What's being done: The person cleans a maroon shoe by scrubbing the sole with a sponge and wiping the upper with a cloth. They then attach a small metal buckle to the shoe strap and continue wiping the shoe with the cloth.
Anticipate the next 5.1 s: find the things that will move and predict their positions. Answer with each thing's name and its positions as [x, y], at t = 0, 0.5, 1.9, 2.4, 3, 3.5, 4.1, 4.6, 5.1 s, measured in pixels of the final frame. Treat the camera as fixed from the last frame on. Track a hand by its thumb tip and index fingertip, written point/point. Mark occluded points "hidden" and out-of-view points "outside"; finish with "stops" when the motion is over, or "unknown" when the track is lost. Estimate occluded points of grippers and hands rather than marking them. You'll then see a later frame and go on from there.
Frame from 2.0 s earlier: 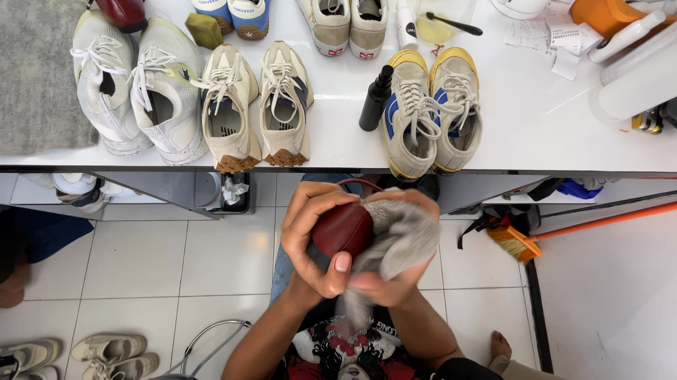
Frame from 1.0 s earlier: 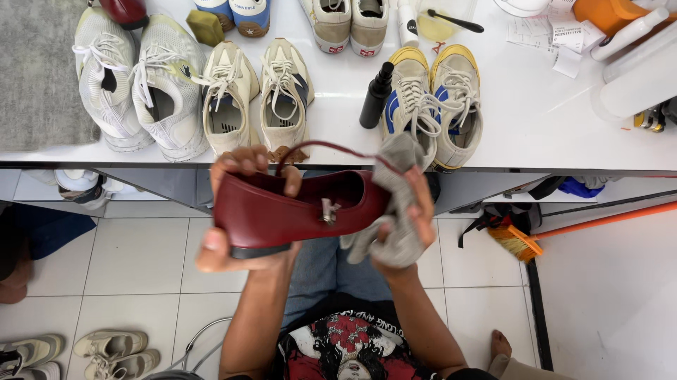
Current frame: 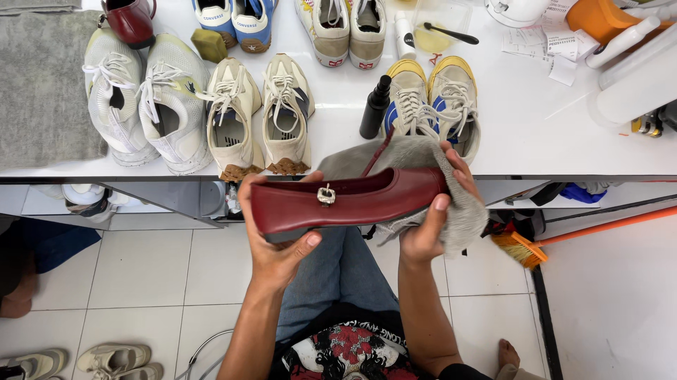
maroon flat shoe with buckle strap: [347, 203] [336, 186] [345, 235] [368, 237] [347, 230] stops
grey cleaning cloth: [428, 190] [374, 224] [434, 219] [418, 207] [422, 192] [424, 196] stops
left hand: [323, 242]/[264, 183] [345, 239]/[294, 225] [329, 280]/[281, 218] [303, 259]/[285, 185] [311, 276]/[257, 211] [307, 281]/[262, 216] [311, 280]/[268, 213] [313, 280]/[269, 211] [317, 278]/[267, 204]
right hand: [444, 207]/[458, 182] [349, 260]/[341, 235] [435, 277]/[430, 247] [490, 236]/[450, 213] [505, 196]/[463, 195] [497, 198]/[461, 202] [490, 199]/[456, 188] [489, 199]/[453, 195] [478, 205]/[448, 195]

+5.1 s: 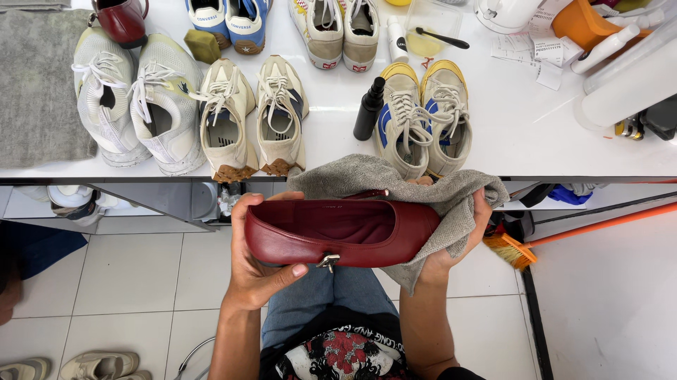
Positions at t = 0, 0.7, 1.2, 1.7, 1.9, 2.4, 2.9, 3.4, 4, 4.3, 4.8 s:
maroon flat shoe with buckle strap: [341, 231] [282, 213] [286, 230] [228, 207] [242, 216] [361, 226] [331, 250] [356, 257] [354, 253] [302, 236] [330, 200]
grey cleaning cloth: [419, 194] [354, 251] [404, 238] [337, 258] [361, 257] [391, 244] [371, 229] [409, 223] [413, 217] [390, 236] [353, 255]
left hand: [312, 276]/[261, 202] [263, 233]/[308, 188] [254, 241]/[259, 165] [268, 214]/[235, 181] [286, 230]/[202, 182] [360, 284]/[346, 200] [360, 281]/[355, 213] [345, 299]/[348, 217] [352, 300]/[347, 218] [272, 276]/[316, 201] [352, 235]/[343, 184]
right hand: [471, 202]/[442, 192] [366, 308]/[362, 293] [472, 245]/[448, 242] [362, 293]/[321, 258] [360, 301]/[376, 227] [369, 281]/[422, 215] [367, 282]/[358, 212] [408, 195]/[383, 190] [421, 204]/[404, 201] [385, 237]/[364, 222] [358, 229]/[354, 231]

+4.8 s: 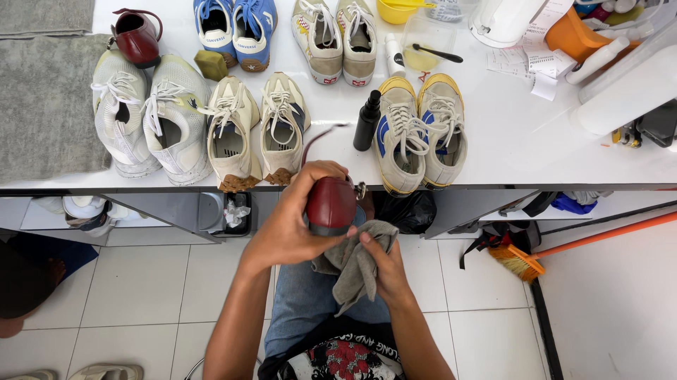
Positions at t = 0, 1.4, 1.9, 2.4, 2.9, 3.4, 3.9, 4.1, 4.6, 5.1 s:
maroon flat shoe with buckle strap: [332, 206] [325, 148] stops
maroon flat shoe with buckle strap: [136, 39] [136, 39] [147, 37] [202, 51] [288, 220] [357, 264] [319, 303] [309, 276] [321, 244] [337, 306]
grey cleaning cloth: [357, 262] hidden hidden [312, 251] [409, 264] [425, 269] [370, 255] [360, 239] [365, 232] [374, 234]
left hand: [353, 240]/[344, 190] [192, 100]/[176, 63] [170, 86]/[156, 56] [221, 115]/[203, 90] [307, 275]/[301, 214] [340, 301]/[361, 240] [335, 344]/[358, 236] [318, 328]/[320, 205] [341, 314]/[314, 211] [366, 334]/[376, 277]

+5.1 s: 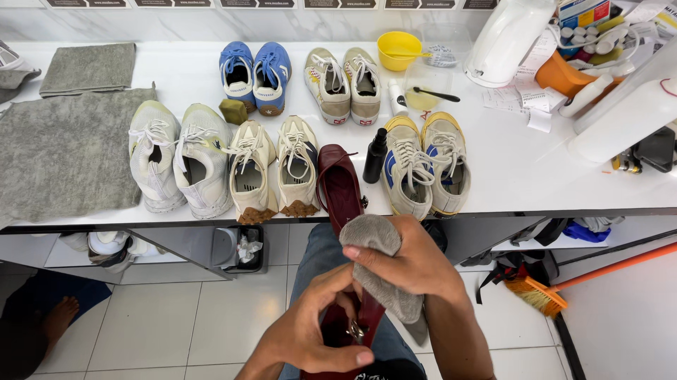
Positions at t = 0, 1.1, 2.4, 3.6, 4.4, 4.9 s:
maroon flat shoe with buckle strap: [349, 327] [332, 311] [309, 311] [305, 254] [272, 252] [294, 234]
grey cleaning cloth: [381, 262] [384, 278] [328, 248] [355, 273] [397, 285] [342, 295]
left hand: [377, 358]/[385, 303] [302, 303]/[298, 219] [299, 267]/[297, 186] [332, 254]/[274, 187] [261, 220]/[196, 172] [320, 241]/[246, 217]
right hand: [346, 258]/[360, 269] [397, 293]/[373, 227] [331, 283]/[310, 230] [333, 277]/[341, 264] [413, 260]/[418, 253] [324, 295]/[319, 273]

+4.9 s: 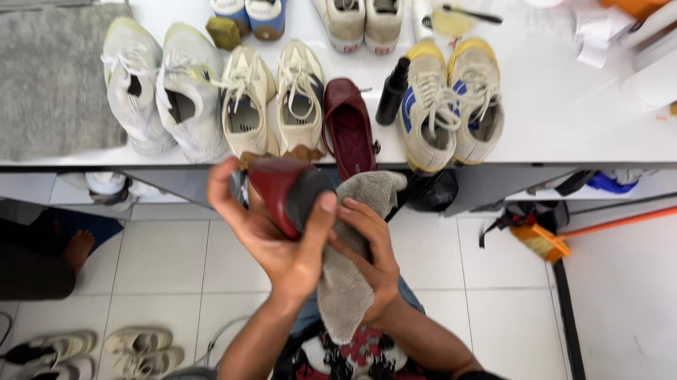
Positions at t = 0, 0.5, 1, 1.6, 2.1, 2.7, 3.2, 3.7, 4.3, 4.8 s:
maroon flat shoe with buckle strap: [296, 201] [281, 210] [274, 230] [274, 229] [334, 261] [290, 211] [305, 165] [297, 161] [282, 163] [259, 171]
grey cleaning cloth: [352, 259] [425, 227] [412, 237] [371, 270] [398, 301] [371, 284] [365, 269] [371, 251] [384, 243] [365, 261]
left hand: [329, 202]/[239, 170] [244, 187]/[163, 132] [214, 230]/[162, 142] [212, 195]/[189, 132] [298, 203]/[295, 133] [245, 172]/[216, 133] [322, 219]/[321, 176] [310, 205]/[325, 169] [318, 222]/[314, 170] [307, 211]/[307, 169]
right hand: [332, 258]/[327, 234] [438, 245]/[434, 206] [406, 263]/[384, 232] [371, 320]/[363, 283] [395, 304]/[381, 282] [333, 311]/[349, 244] [331, 314]/[336, 280] [345, 269]/[351, 226] [356, 280]/[357, 241] [347, 272]/[344, 262]

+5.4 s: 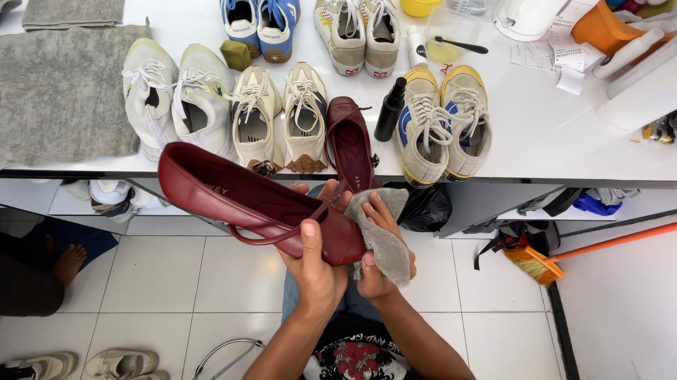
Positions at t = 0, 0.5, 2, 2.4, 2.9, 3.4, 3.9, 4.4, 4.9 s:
maroon flat shoe with buckle strap: [261, 205] [294, 203] [333, 208] [338, 226] [316, 227] [329, 231] [343, 232] [358, 218] [366, 257]
grey cleaning cloth: [382, 234] [394, 244] [365, 203] [381, 229] [360, 239] [363, 214] [378, 199] [392, 186] [406, 192]
left hand: [313, 229]/[303, 199] [337, 244]/[337, 194] [352, 235]/[349, 214] [358, 263]/[354, 228] [329, 232]/[328, 203] [349, 231]/[330, 172] [359, 227]/[335, 173] [354, 243]/[345, 188] [378, 286]/[360, 210]
right hand: [369, 259]/[371, 221] [386, 271]/[382, 232] [356, 229]/[350, 202] [362, 237]/[364, 219] [342, 277]/[338, 230] [354, 250]/[360, 193] [362, 218]/[377, 174] [402, 222]/[362, 193] [435, 209]/[411, 216]

